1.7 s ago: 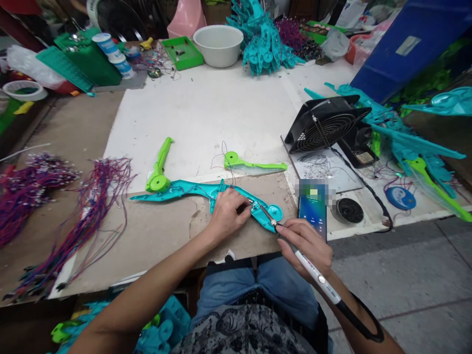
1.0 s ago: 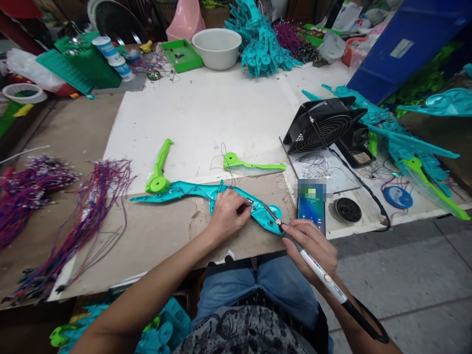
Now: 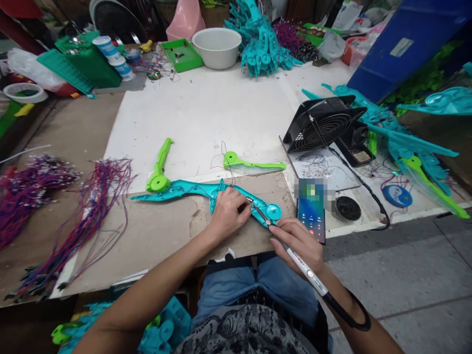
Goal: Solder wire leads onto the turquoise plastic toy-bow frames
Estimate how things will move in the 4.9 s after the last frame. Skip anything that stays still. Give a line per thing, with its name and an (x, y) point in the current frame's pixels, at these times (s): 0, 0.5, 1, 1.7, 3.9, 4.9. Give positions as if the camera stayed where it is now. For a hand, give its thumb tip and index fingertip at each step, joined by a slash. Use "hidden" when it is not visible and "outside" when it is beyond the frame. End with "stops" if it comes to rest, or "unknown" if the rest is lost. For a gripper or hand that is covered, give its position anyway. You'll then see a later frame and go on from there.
white soldering iron: (299, 261) (318, 263) (325, 263) (267, 177) (405, 137) outside
turquoise toy-bow frame: (210, 193) (211, 192) (212, 193) (211, 198) (180, 110) (185, 104)
lime green bow limb: (159, 165) (159, 165) (159, 165) (159, 165) (163, 89) (193, 72)
lime green bow limb: (251, 163) (251, 163) (251, 163) (251, 163) (203, 126) (201, 108)
left hand: (249, 204)/(247, 209) (248, 204)/(247, 210) (248, 204)/(247, 209) (216, 217)/(204, 196) (192, 122)/(205, 110) outside
right hand: (276, 238)/(268, 229) (292, 237)/(288, 226) (297, 243)/(295, 225) (259, 173)/(255, 163) (417, 129)/(405, 123) outside

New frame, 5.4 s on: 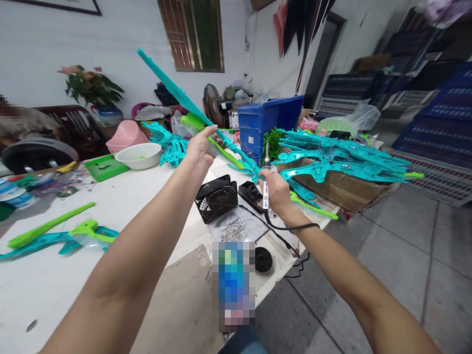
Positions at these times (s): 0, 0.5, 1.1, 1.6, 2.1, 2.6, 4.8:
white soldering iron: (265, 189) (293, 182) (299, 165) (299, 156) (311, 156) (292, 193) (277, 219)
turquoise toy-bow frame: (214, 133) (214, 132) (222, 126) (213, 136) (212, 144) (210, 148) (50, 267)
turquoise toy-bow frame: (319, 172) (318, 169) (321, 159) (324, 152) (334, 152) (334, 153) hidden
lime green bow limb: (210, 141) (206, 135) (206, 119) (199, 125) (195, 135) (194, 140) (8, 284)
left hand: (219, 123)/(214, 129) (214, 120)/(211, 123) (219, 109)/(216, 109) (211, 122)/(208, 119) (207, 129)/(204, 125) (207, 134)/(203, 131) (16, 246)/(35, 236)
right hand: (261, 179)/(256, 174) (289, 179)/(285, 173) (295, 159)/(292, 157) (299, 153)/(295, 151) (312, 151)/(308, 146) (288, 186)/(288, 182) (236, 209)/(251, 191)

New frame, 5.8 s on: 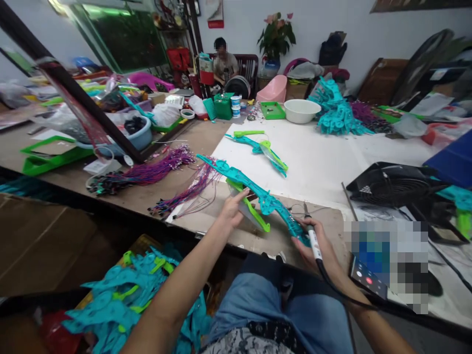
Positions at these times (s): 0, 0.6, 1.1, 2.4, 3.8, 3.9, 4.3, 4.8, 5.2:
white soldering iron: (313, 241) (338, 242) (329, 236) (337, 253) (355, 243) (353, 243) (359, 249) (340, 230) (328, 219)
turquoise toy-bow frame: (263, 199) (276, 206) (290, 193) (295, 197) (292, 197) (291, 198) (291, 197) (296, 196) (296, 197)
lime green bow limb: (249, 205) (227, 163) (247, 152) (251, 163) stops
thin red wire lead: hidden hidden hidden hidden (286, 211) (283, 209) (269, 225) (273, 226) (277, 228)
left hand: (250, 189)/(249, 188) (222, 166)/(230, 159) (247, 156)/(251, 161) (297, 203)/(300, 205) (277, 218)/(273, 218) (275, 217)/(271, 216) (256, 217)/(253, 214) (297, 209)/(297, 207) (301, 204)/(299, 204)
right hand: (295, 236)/(301, 221) (315, 234)/(320, 220) (317, 227)/(321, 217) (330, 239)/(327, 230) (330, 226)/(337, 220) (329, 225)/(335, 220) (328, 230)/(339, 226) (316, 213)/(321, 206) (312, 205)/(318, 200)

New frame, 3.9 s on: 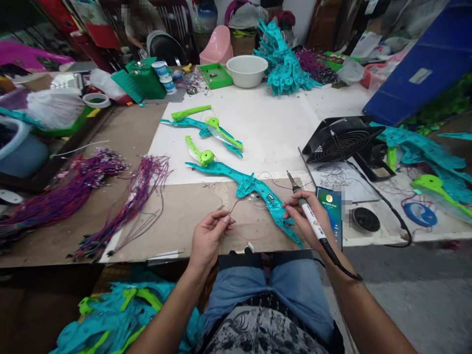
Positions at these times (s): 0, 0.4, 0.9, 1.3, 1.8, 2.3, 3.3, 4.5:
white soldering iron: (310, 217) (316, 223) (295, 213) (285, 200) (278, 195) (284, 193) (284, 186) (282, 188)
thin red wire lead: (239, 202) (230, 222) (234, 223) (238, 223) (247, 228) (243, 224) (251, 224) (253, 225)
left hand: (230, 216)/(228, 213) (212, 219)/(211, 215) (257, 194)/(257, 191) (258, 189)/(256, 188) (262, 194)/(261, 186) (262, 187)/(262, 184) (257, 184)/(263, 182) (256, 186)/(260, 186)
right hand: (287, 205)/(293, 197) (287, 211)/(297, 203) (270, 201)/(274, 190) (268, 189)/(273, 181) (264, 188)/(269, 179) (268, 186)/(274, 177) (268, 179)/(274, 170) (268, 181)/(271, 173)

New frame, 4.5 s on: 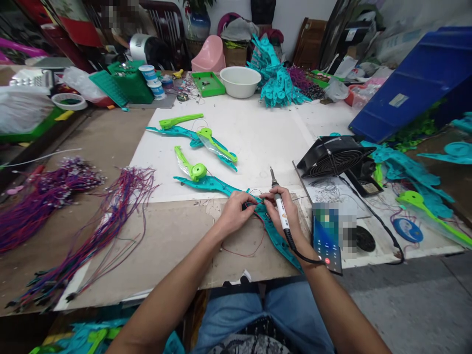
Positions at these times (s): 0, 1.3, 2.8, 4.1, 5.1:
white soldering iron: (281, 209) (307, 273) (296, 263) (309, 287) (306, 350)
thin red wire lead: (251, 251) (239, 250) (243, 250) (187, 267) (262, 300)
left hand: (253, 205)/(257, 205) (221, 220)/(223, 216) (227, 231)/(224, 228) (191, 269)/(184, 272) (245, 290)/(236, 288)
right hand: (267, 201)/(270, 192) (291, 251)/(291, 239) (281, 247)/(284, 238) (288, 259)/(292, 253) (276, 304)/(281, 307)

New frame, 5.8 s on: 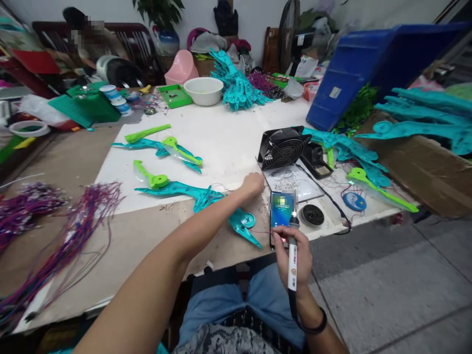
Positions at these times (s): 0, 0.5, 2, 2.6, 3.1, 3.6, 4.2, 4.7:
white soldering iron: (293, 260) (268, 237) (263, 233) (277, 235) (339, 215) (366, 272) (324, 233) (312, 248)
thin red wire lead: (267, 232) (246, 213) (247, 211) (258, 213) (260, 225) (264, 213) (277, 209) hidden
round black solder dish: (312, 215) (312, 215) (312, 215) (312, 215) (312, 215) (312, 215) (315, 215) (303, 219)
right hand: (275, 234)/(283, 229) (253, 216)/(255, 211) (255, 214)/(250, 209) (265, 214)/(265, 207) (319, 198)/(324, 191) (347, 245)/(355, 241) (306, 222)/(322, 213) (298, 231)/(305, 221)

